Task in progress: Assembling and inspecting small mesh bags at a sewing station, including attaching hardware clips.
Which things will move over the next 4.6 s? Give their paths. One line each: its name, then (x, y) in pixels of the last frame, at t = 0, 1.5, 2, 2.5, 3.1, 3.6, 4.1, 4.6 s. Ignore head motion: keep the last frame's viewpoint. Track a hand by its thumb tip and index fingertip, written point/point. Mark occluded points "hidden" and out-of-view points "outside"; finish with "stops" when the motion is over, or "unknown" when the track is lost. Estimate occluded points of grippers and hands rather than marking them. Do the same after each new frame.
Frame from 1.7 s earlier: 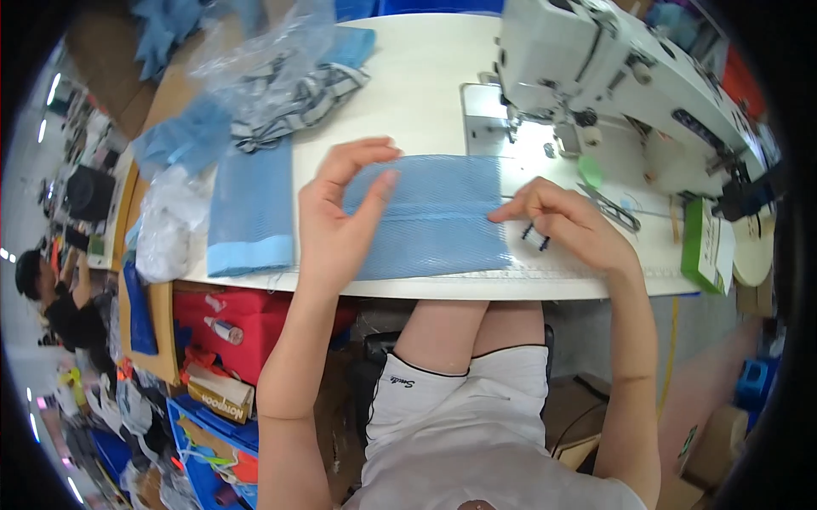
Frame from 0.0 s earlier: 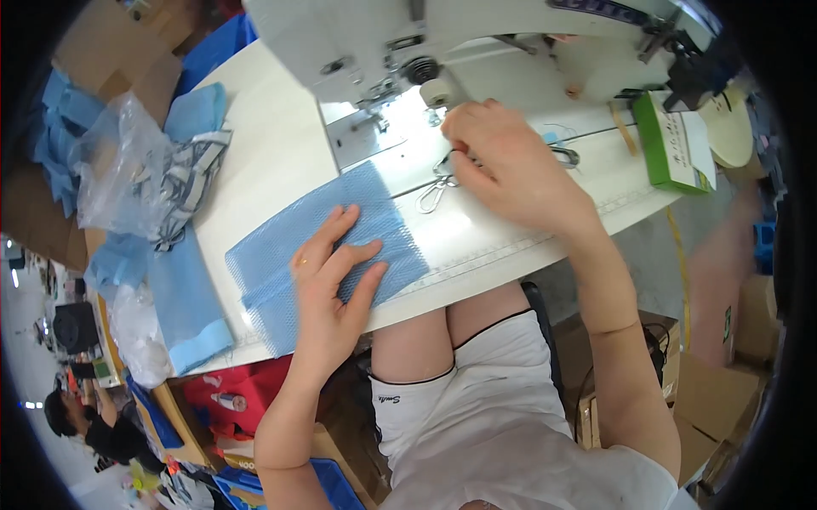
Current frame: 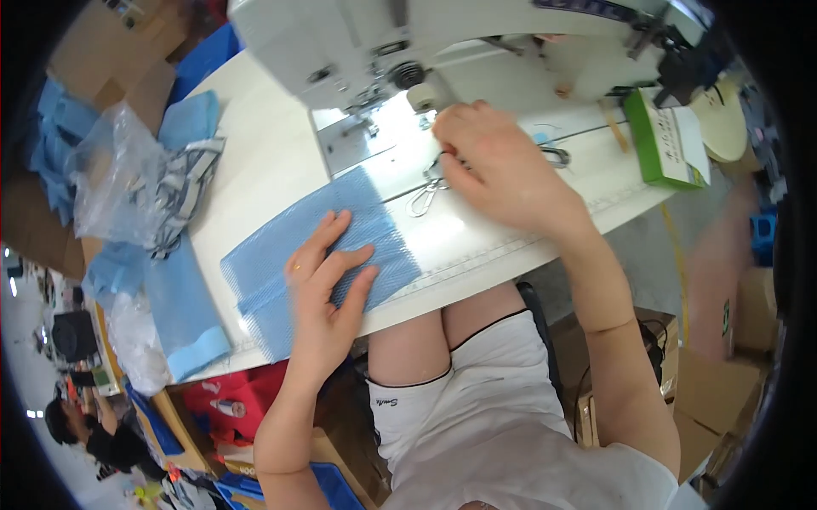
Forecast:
metal snap clip with striped webbing loop: (430, 190) (428, 167) (429, 168) (419, 173) (426, 157) (404, 154) (401, 154) (425, 149)
left hand: (367, 277)/(364, 255) (357, 276)/(345, 235) (360, 281)/(382, 242) (359, 268)/(356, 229) (429, 175)/(426, 171) (412, 166)/(402, 156) (406, 166)/(401, 156) (427, 162)/(416, 158)
right hand: (451, 158)/(452, 143) (439, 141)/(439, 132) (436, 146)/(433, 138) (426, 157)/(426, 151) (435, 157)/(431, 145) (421, 150)/(422, 133) (422, 158)/(422, 149) (439, 147)/(443, 145)

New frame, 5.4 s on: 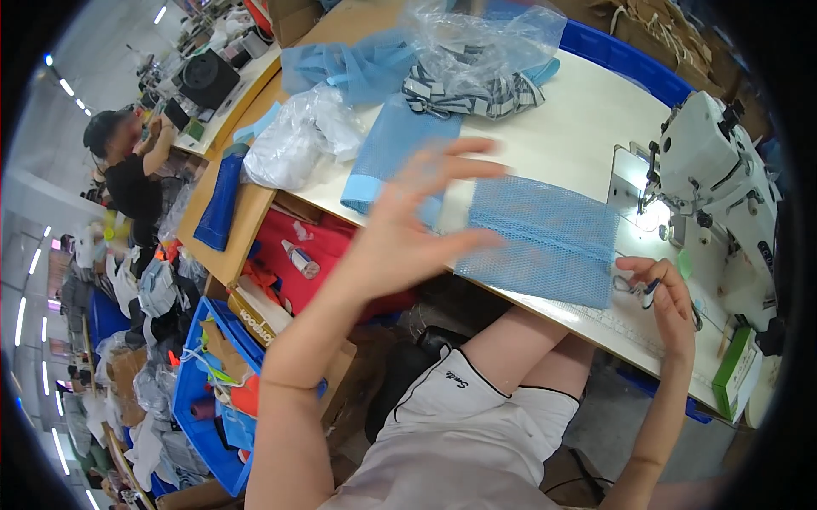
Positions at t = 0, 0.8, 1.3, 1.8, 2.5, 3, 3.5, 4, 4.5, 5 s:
metal snap clip with striped webbing loop: (638, 288) (607, 298) (605, 301) (601, 303) (601, 304) (664, 275) (652, 273) (648, 259) (640, 269) (641, 263)
finished blue mesh pouch with clip: (400, 156) (349, 167) (352, 192) (344, 199) (375, 172) (396, 156) (397, 159) (397, 159) (397, 159) (383, 161)
left hand: (492, 246)/(508, 172) (297, 202)/(307, 191) (295, 218)/(309, 202) (293, 220)/(313, 207) (288, 184)/(309, 178) (334, 178)/(297, 143) (311, 171)/(278, 145) (524, 257)/(527, 237) (458, 195)/(440, 135) (428, 203)/(428, 171)
right hand: (659, 287)/(648, 289) (627, 300)/(625, 303) (622, 302)/(623, 304) (617, 306)/(617, 306) (616, 307)/(619, 307) (682, 276)/(660, 277) (668, 274)/(645, 260) (666, 256)/(644, 247) (654, 266)/(634, 260) (655, 263)/(637, 256)

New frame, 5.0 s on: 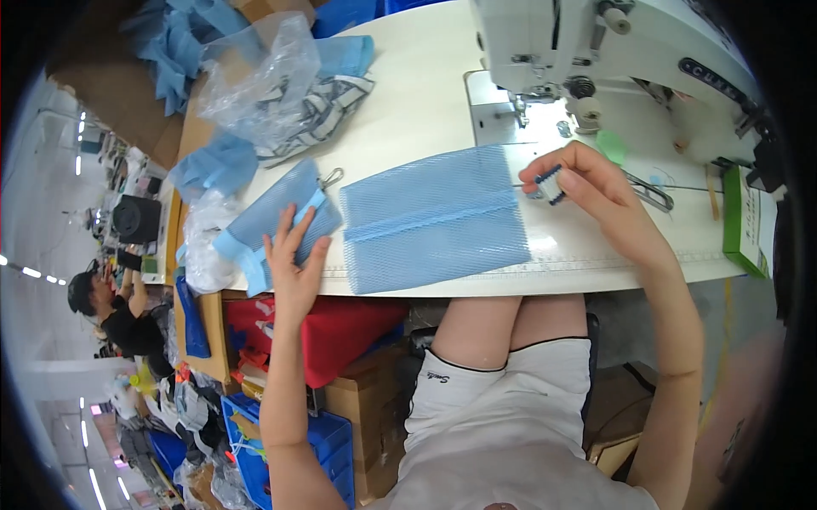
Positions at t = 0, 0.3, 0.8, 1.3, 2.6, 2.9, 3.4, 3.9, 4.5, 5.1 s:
unfinished blue mesh sleeve with zipper: (434, 218) (434, 218) (434, 218) (432, 216) (447, 221) (441, 236) (429, 250) (416, 256) (432, 266) (448, 273)
metal snap clip with striped webbing loop: (546, 186) (554, 181) (550, 172) (550, 173) (564, 160) (604, 147) (579, 227) (537, 240) (541, 163) (558, 162)
left hand: (328, 240)/(316, 212) (290, 233)/(298, 230) (324, 214)/(312, 194) (501, 226)/(487, 201) (476, 148)/(464, 141) (437, 164)/(424, 164) (387, 213)/(369, 205) (351, 231)/(340, 221) (384, 229)/(379, 222) (400, 253)/(388, 243)
right hand: (562, 177)/(540, 180) (567, 167)/(551, 176) (560, 157)/(550, 168) (558, 159)/(551, 169) (579, 145)/(562, 154) (618, 127)/(604, 141) (581, 200)/(563, 211) (551, 230)/(522, 194) (544, 164)/(540, 139) (505, 247)/(495, 221)

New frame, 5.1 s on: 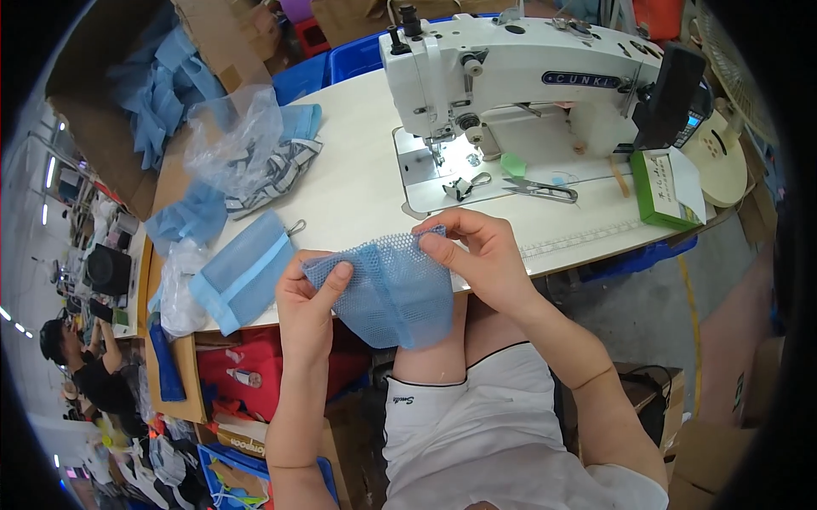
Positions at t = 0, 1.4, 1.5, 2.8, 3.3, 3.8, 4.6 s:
unfinished blue mesh sleeve with zipper: (388, 288) (389, 290) (386, 291) (392, 287) (379, 261) (375, 252) (375, 244)
left hand: (345, 266)/(335, 261) (327, 264)/(319, 261) (324, 265)/(316, 262) (327, 259)/(317, 250) (387, 193)/(387, 185) (397, 208)/(416, 209) (413, 240)/(418, 224)
right hand: (422, 247)/(414, 232) (432, 246)/(434, 223) (430, 248)/(433, 229) (446, 237)/(438, 223) (447, 254)/(441, 235) (439, 278)/(430, 239) (444, 280)/(433, 245)

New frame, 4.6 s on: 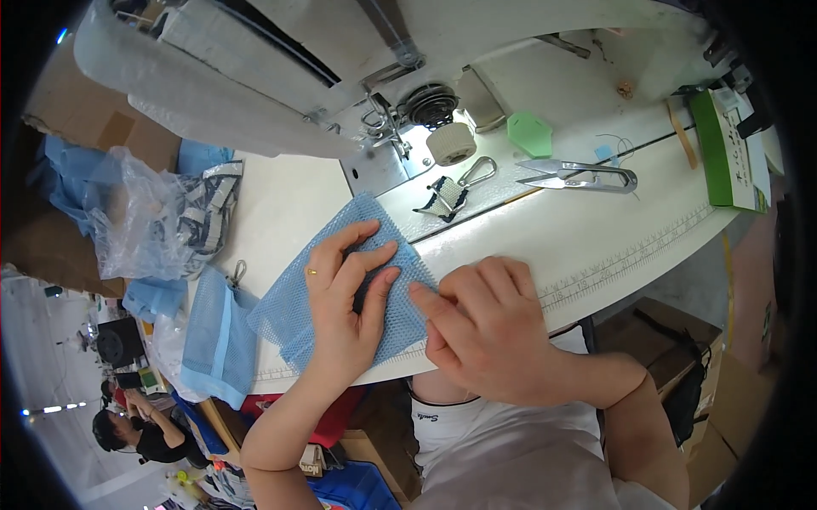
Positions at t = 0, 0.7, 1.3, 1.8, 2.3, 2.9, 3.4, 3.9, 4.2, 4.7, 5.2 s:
unfinished blue mesh sleeve with zipper: (342, 291) (344, 306) (341, 309) (335, 297) (345, 292) stops
left hand: (392, 275)/(393, 252) (347, 290)/(325, 252) (329, 366)/(300, 327) (387, 288)/(389, 271) (382, 285)/(386, 271) (384, 295)/(409, 260) unknown
right hand: (444, 330)/(418, 291) (460, 310)/(417, 276) (470, 300)/(429, 272) (452, 311)/(420, 275) (443, 303)/(438, 270) (442, 337)/(424, 314) (457, 313)/(443, 300) (447, 218)/(460, 175) (444, 204)/(454, 161) (464, 190)/(452, 171) (445, 211)/(432, 184)

